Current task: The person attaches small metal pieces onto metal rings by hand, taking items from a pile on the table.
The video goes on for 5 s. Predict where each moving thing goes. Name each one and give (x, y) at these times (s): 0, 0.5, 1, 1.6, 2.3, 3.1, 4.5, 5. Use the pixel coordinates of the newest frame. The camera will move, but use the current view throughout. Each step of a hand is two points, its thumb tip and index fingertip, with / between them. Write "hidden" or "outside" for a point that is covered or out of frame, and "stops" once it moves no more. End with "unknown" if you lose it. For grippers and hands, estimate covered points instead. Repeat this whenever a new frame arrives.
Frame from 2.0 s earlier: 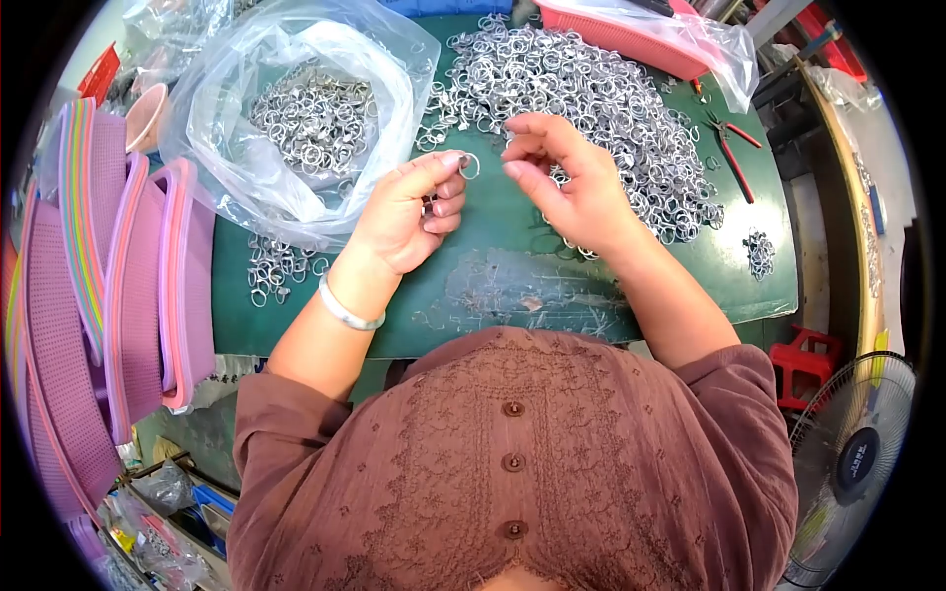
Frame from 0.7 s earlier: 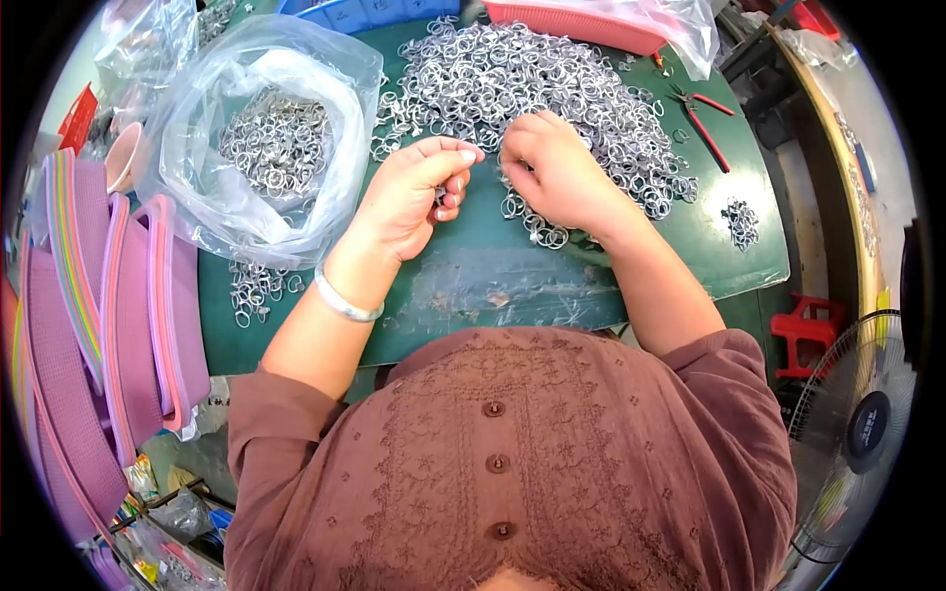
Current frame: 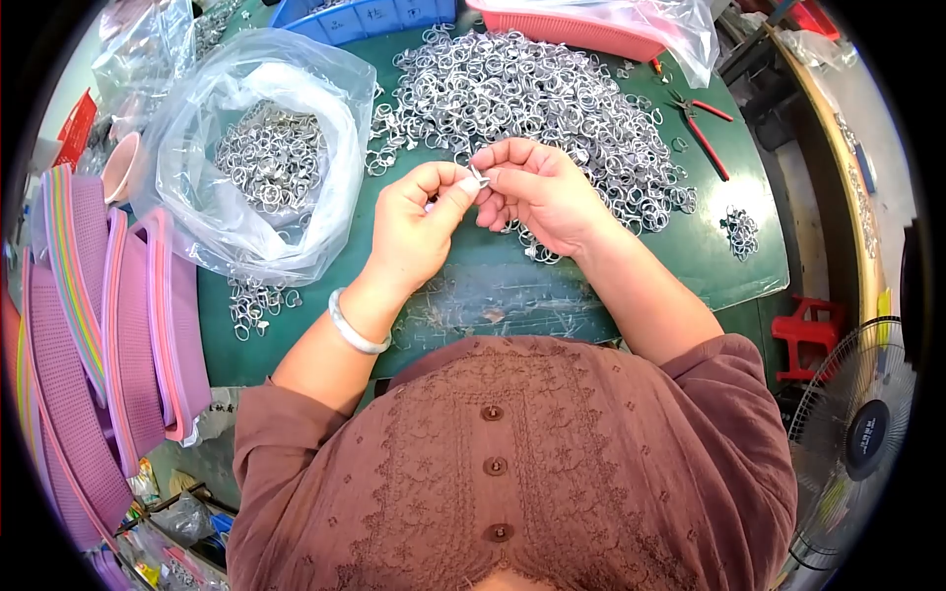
bunch of silver rings: (432, 204) (428, 222) (434, 229) (433, 218) (435, 208) (436, 208) (428, 218) (424, 222)
silver ring with ornament: (477, 176) (469, 180) (468, 180) (460, 176) (446, 193) hidden hidden hidden
silver ring with ornament: hidden hidden hidden hidden hidden (483, 200) (469, 211) (464, 191)
left hand: (474, 183)/(475, 178) (446, 174)/(460, 184) (455, 180)/(463, 189) (446, 172)/(469, 179) (426, 173)/(462, 172) (477, 198)/(477, 201) (475, 221)/(467, 204) (473, 213)/(464, 197)
right hand: (491, 174)/(475, 165) (476, 194)/(460, 167) (476, 196)/(462, 170) (496, 182)/(480, 148) (509, 194)/(509, 188) (488, 188)/(489, 190) (478, 227)/(460, 204) (479, 211)/(463, 187)

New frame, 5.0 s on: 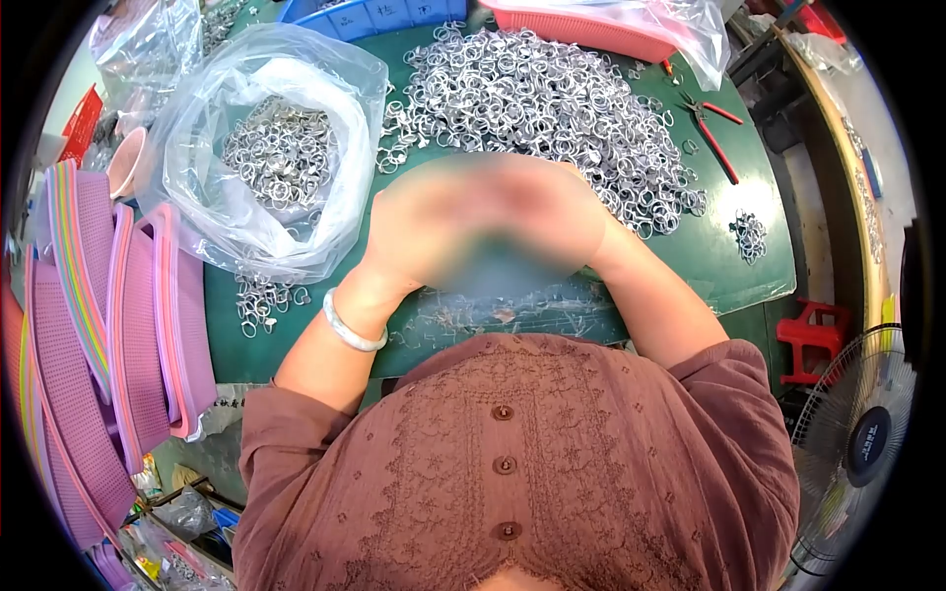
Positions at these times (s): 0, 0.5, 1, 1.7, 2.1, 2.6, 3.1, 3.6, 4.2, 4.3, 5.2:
silver ring with ornament: (477, 191) (472, 171) (450, 167) hidden hidden hidden hidden hidden hidden hidden hidden
silver ring with ornament: hidden hidden hidden (496, 189) (490, 192) (489, 193) (461, 170) (444, 177) hidden hidden hidden
silver ring with ornament: hidden hidden hidden hidden hidden hidden hidden hidden (509, 196) (505, 188) (480, 180)
left hand: (486, 213)/(477, 197) (452, 173)/(473, 169) (430, 158)/(463, 164) (462, 187)/(470, 175) (493, 207)/(479, 176) (487, 201)/(479, 184) (442, 164)/(467, 172) (429, 163)/(455, 167) (457, 181)/(470, 189) (464, 185)/(475, 195) (470, 185)/(471, 187)
right hand: (492, 211)/(477, 186) (499, 184)/(496, 166) (500, 180)/(497, 176) (511, 188)/(490, 130) (509, 192)/(493, 126) (507, 190)/(500, 118) (523, 161)/(514, 121) (529, 187)/(514, 179) (515, 193)/(510, 185) (513, 182)/(506, 170) (502, 191)/(493, 148)

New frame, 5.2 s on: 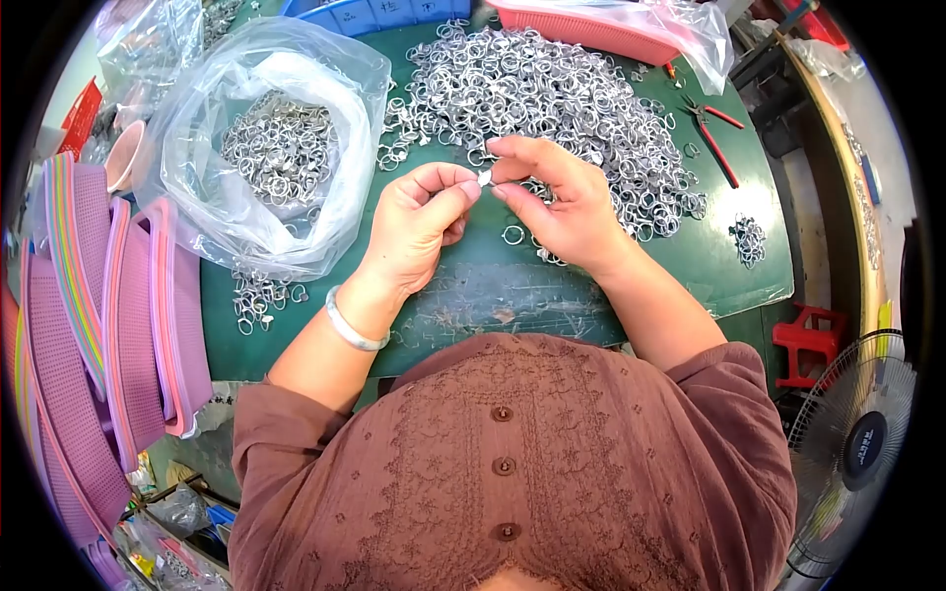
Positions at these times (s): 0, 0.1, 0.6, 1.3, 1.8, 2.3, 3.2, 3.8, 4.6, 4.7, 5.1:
bunch of silver rings: (446, 226) (446, 226) (441, 227) (440, 198) (429, 217) (429, 216) (419, 207) (433, 211) (449, 235) stops
silver ring with ornament: (483, 179) (483, 179) (482, 184) (492, 182) (457, 164) (456, 164) (443, 159) (462, 165) (485, 185) (491, 188) (493, 194)
plain silver ring: (513, 235) (513, 235) (513, 235) (513, 235) (513, 235) (513, 235) (498, 173) hidden hidden hidden hidden
left hand: (473, 184)/(473, 186) (470, 183)/(472, 187) (467, 183)/(471, 190) (480, 181)/(485, 180) (438, 158)/(466, 172) (437, 159)/(457, 175) (432, 160)/(440, 161) (445, 166)/(455, 164) (477, 192)/(486, 185) (477, 192)/(488, 190) (477, 194)/(490, 199)
right hand: (504, 190)/(497, 147) (504, 193)/(496, 147) (493, 199)/(483, 147) (497, 198)/(489, 153) (513, 176)/(504, 137) (519, 178)/(511, 166) (514, 192)/(513, 182) (670, 171)/(672, 163) (669, 192)/(669, 177) (588, 202)/(585, 172) (498, 219)/(496, 188)

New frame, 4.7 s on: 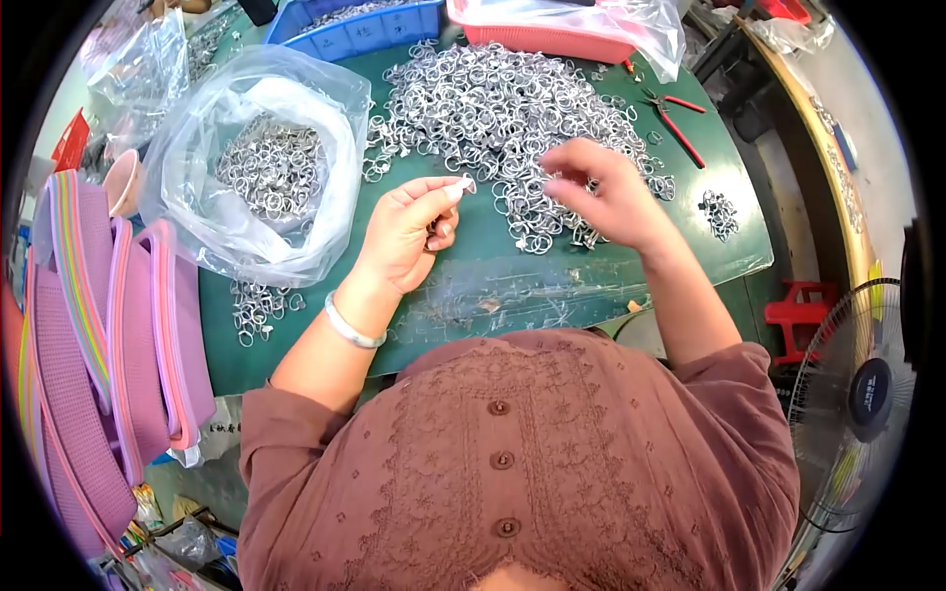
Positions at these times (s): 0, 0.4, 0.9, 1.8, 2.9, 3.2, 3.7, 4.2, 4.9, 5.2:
silver ring with ornament: hidden hidden hidden (501, 204) (483, 173) (496, 156) (495, 162) (497, 169) (474, 158) (471, 159)
left hand: (455, 189)/(465, 186) (455, 191)/(467, 195) (458, 192)/(471, 196) (284, 302)/(283, 304) (328, 144)/(318, 116) (485, 174)/(487, 163) (484, 170)/(493, 167) (484, 173)/(496, 173) (461, 159)/(483, 153) (458, 159)/(483, 154)
right hand: (555, 188)/(550, 162) (475, 211)/(471, 184) (477, 209)/(473, 186) (514, 200)/(517, 196) (493, 162)/(495, 169) (514, 144)/(508, 153) (504, 154)/(501, 163) (497, 165)/(495, 175) (514, 143)/(501, 148) (516, 143)/(502, 142)

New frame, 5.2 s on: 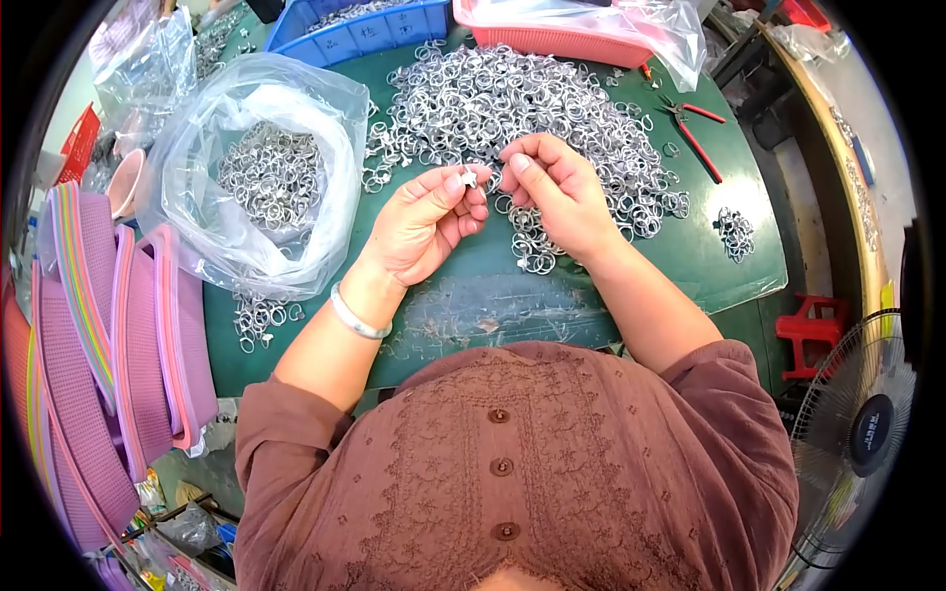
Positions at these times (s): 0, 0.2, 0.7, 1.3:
silver ring with ornament: (469, 177) (456, 176) (447, 210) hidden
left hand: (455, 177)/(482, 171) (450, 175)/(476, 164) (457, 188)/(473, 183) (491, 203)/(495, 197)
right hand: (517, 160)/(503, 158) (517, 166)/(507, 156) (525, 202)/(518, 201) (509, 175)/(501, 173)

